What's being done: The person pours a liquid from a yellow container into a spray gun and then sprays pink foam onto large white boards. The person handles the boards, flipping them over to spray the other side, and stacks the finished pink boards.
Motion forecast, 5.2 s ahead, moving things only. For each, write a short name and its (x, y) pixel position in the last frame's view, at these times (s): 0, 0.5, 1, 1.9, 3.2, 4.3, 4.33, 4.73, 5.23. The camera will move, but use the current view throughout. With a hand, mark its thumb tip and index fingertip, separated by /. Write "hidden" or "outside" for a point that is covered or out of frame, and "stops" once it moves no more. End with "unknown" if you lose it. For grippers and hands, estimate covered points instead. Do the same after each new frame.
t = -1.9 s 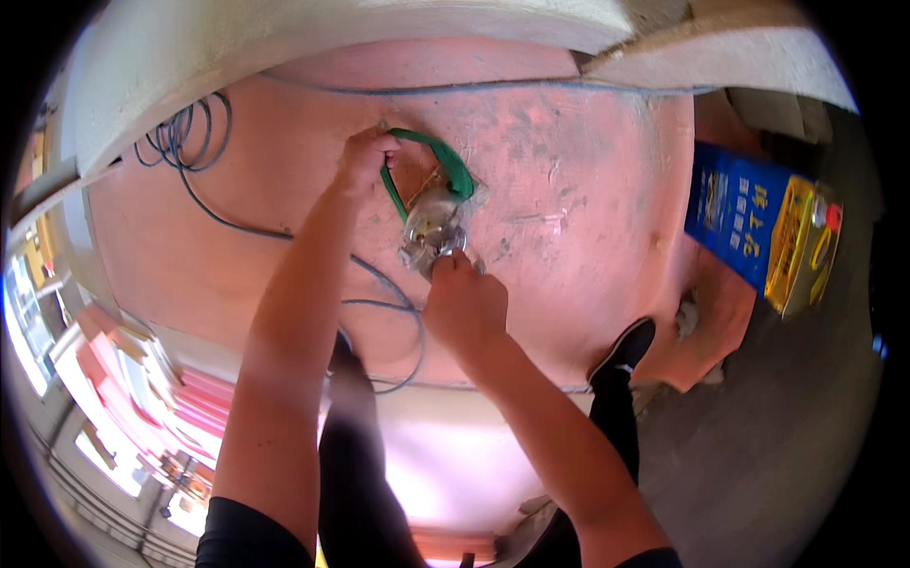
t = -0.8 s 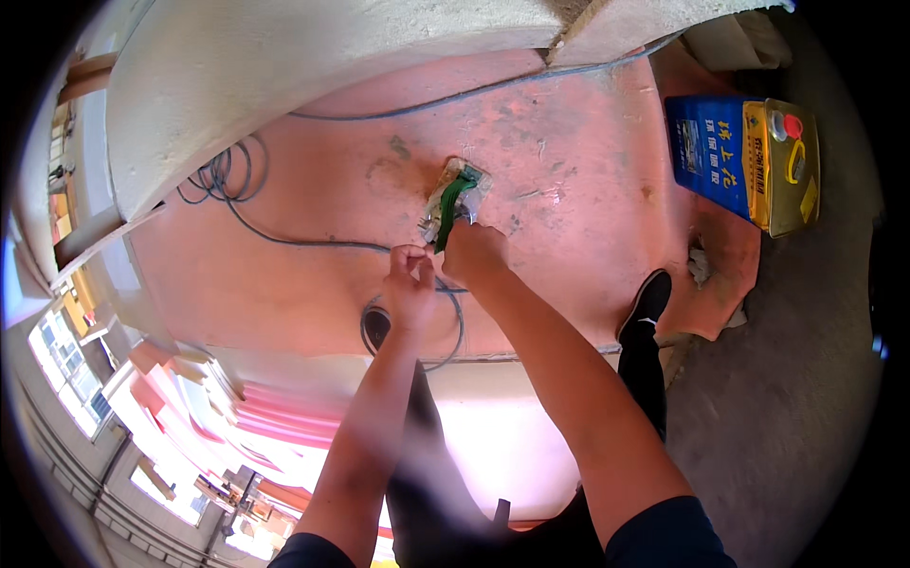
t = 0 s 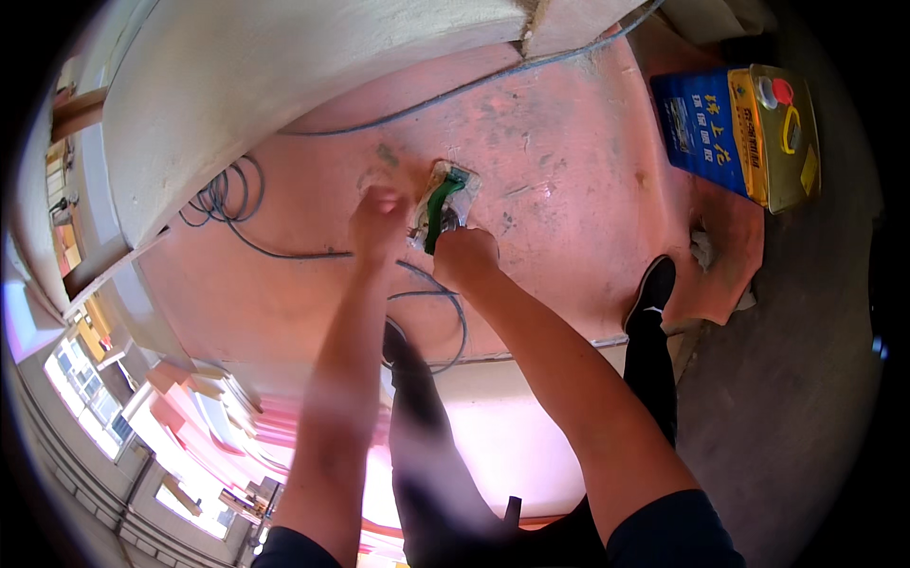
metal spray gun with green band and air hose: (445, 207) (452, 207) (442, 210) (402, 260) (124, 349) hidden hidden hidden (96, 297)
left hand: (396, 203)/(388, 200) (433, 192)/(430, 182) (383, 152)/(372, 138) (453, 519)/(449, 511) (264, 507)/(280, 508) (211, 474)/(219, 476) (211, 471)/(218, 473) (155, 433)/(162, 434) (131, 403)/(135, 401)
right hand: (445, 261)/(448, 261) (443, 257)/(443, 258) (445, 264)/(448, 261) (440, 306)/(461, 262) (119, 352)/(118, 335) (115, 380)/(114, 372) (115, 379)/(114, 370) (104, 353)/(104, 345) (95, 300)/(96, 293)

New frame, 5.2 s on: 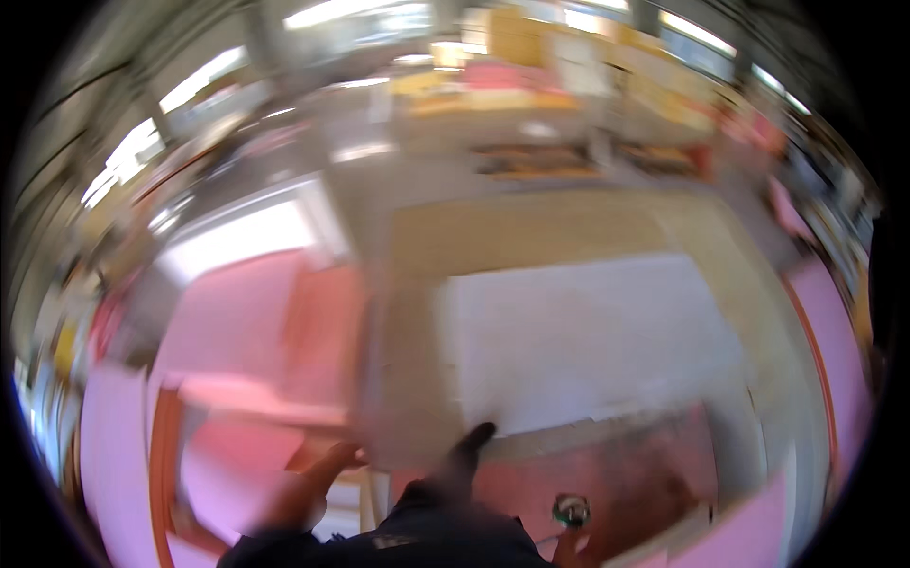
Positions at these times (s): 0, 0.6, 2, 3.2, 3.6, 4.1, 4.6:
metal spray gun with green band and air hose: (572, 511) (604, 495) (677, 502) (596, 520) (605, 523) (615, 522) (620, 526)
left hand: (372, 464)/(366, 451) (532, 331)/(538, 318) (696, 505)/(696, 506) (712, 503)/(717, 541) (720, 517)/(715, 545) unknown
right hand: (571, 510)/(575, 511) (594, 508)/(594, 509) (678, 479)/(668, 512) (600, 504)/(594, 509) (608, 508)/(605, 508) (618, 509)/(612, 510) (624, 517)/(613, 521)

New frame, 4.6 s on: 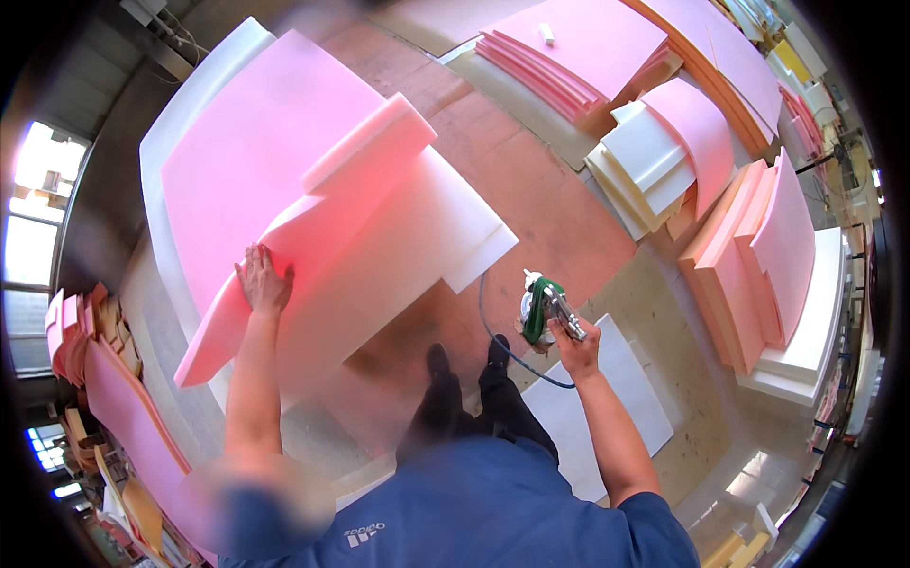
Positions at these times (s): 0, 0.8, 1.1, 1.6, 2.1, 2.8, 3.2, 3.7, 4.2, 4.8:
metal spray gun with green band and air hose: (545, 310) (546, 305) (532, 316) (529, 319) (551, 307) (553, 329) (540, 337) (536, 332) (562, 324) (531, 333)
right hand: (551, 322)/(556, 312) (548, 310)/(556, 307) (536, 322)/(543, 317) (534, 328)/(540, 321) (557, 313)/(563, 309) (559, 336)/(564, 334) (544, 348)/(550, 342) (542, 341)/(549, 335) (565, 332)/(571, 328) (537, 344)/(543, 335)

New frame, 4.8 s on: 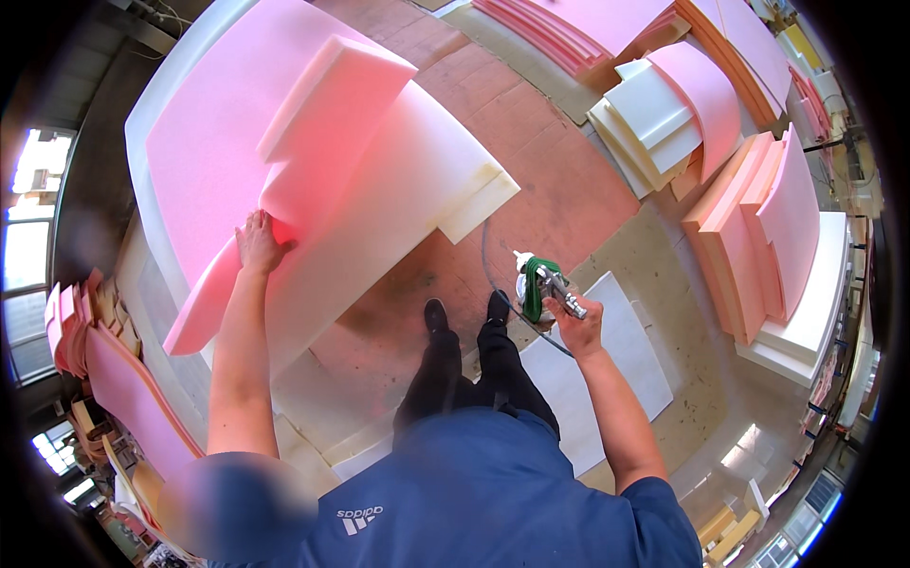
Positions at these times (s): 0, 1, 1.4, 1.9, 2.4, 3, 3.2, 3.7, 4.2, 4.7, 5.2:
metal spray gun with green band and air hose: (540, 288) (559, 252) (535, 261) (551, 251) (540, 250) (486, 278) (461, 289) (411, 317) (366, 348) (334, 371) (325, 385)
large notched pink foam sheet: (269, 139) (269, 138) (267, 149) (265, 152) (265, 150) (264, 161) (263, 165) (264, 176) (270, 191) (266, 208) (269, 210)
left hand: (294, 245)/(265, 208) (295, 244)/(268, 207) (295, 242)/(271, 205) (295, 242)/(270, 208) (294, 240)/(273, 206) (299, 235)/(278, 200) (300, 235)/(279, 200) (298, 234)/(280, 198) (299, 232)/(288, 196) (304, 229)/(293, 194) (307, 227)/(293, 193)
right hand: (547, 300)/(554, 291) (568, 257)/(574, 251) (545, 269)/(552, 264) (557, 253)/(565, 249) (546, 252)/(555, 249) (492, 283)/(502, 276) (469, 297)/(478, 288) (414, 331)/(418, 318) (368, 373)/(371, 359) (344, 395)/(338, 383) (337, 401)/(336, 398)

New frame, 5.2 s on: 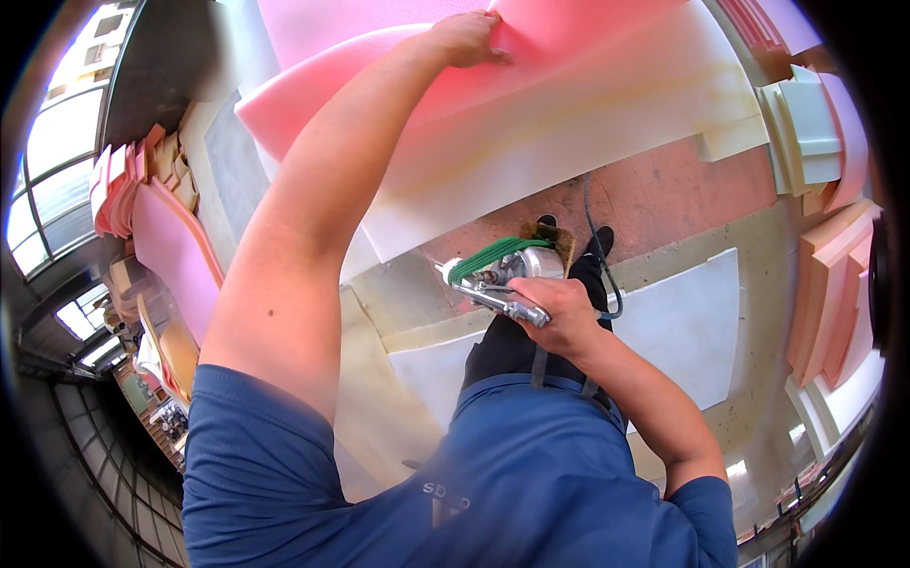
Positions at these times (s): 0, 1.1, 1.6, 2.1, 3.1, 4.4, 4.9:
metal spray gun with green band and air hose: (508, 275) (716, 235) (711, 243) (678, 253) (588, 278) (651, 253) (765, 243)
large notched pink foam sheet: (455, 28) outside outside outside (468, 15) outside outside
left hand: (510, 64)/(493, 21) (486, 63)/(476, 18) (486, 63)/(475, 19) (495, 62)/(483, 18) (513, 63)/(497, 17) (490, 66)/(479, 19) (486, 67)/(477, 21)
right hand: (518, 303)/(521, 299) (716, 252)/(721, 245) (717, 257)/(720, 255) (679, 273)/(687, 265) (590, 313)/(599, 294) (644, 281)/(655, 261) (768, 251)/(769, 251)

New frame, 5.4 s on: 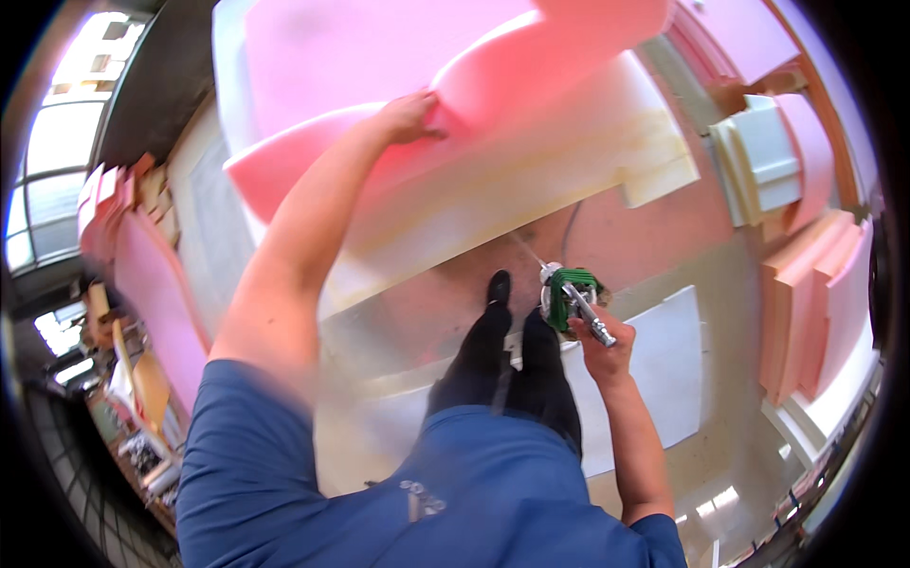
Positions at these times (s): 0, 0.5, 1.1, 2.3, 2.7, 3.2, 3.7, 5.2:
metal spray gun with green band and air hose: (573, 300) (480, 329) (565, 307) (714, 268) (712, 242) (676, 242) (608, 256) (455, 320)
large notched pink foam sheet: (412, 74) (414, 81) (417, 79) (435, 38) (433, 42) (431, 39) (421, 55) (411, 84)
left hand: (442, 140)/(434, 100) (449, 137)/(439, 95) (447, 136)/(438, 94) (427, 141)/(424, 95) (426, 140)/(421, 94) (428, 121)/(423, 75) (438, 124)/(432, 76) (443, 123)/(439, 77)
right hand: (571, 321)/(581, 309) (487, 363)/(488, 346) (563, 333)/(574, 319) (719, 273)/(722, 273) (719, 249)/(722, 247) (685, 252)/(688, 249) (616, 270)/(623, 264) (456, 353)/(457, 340)

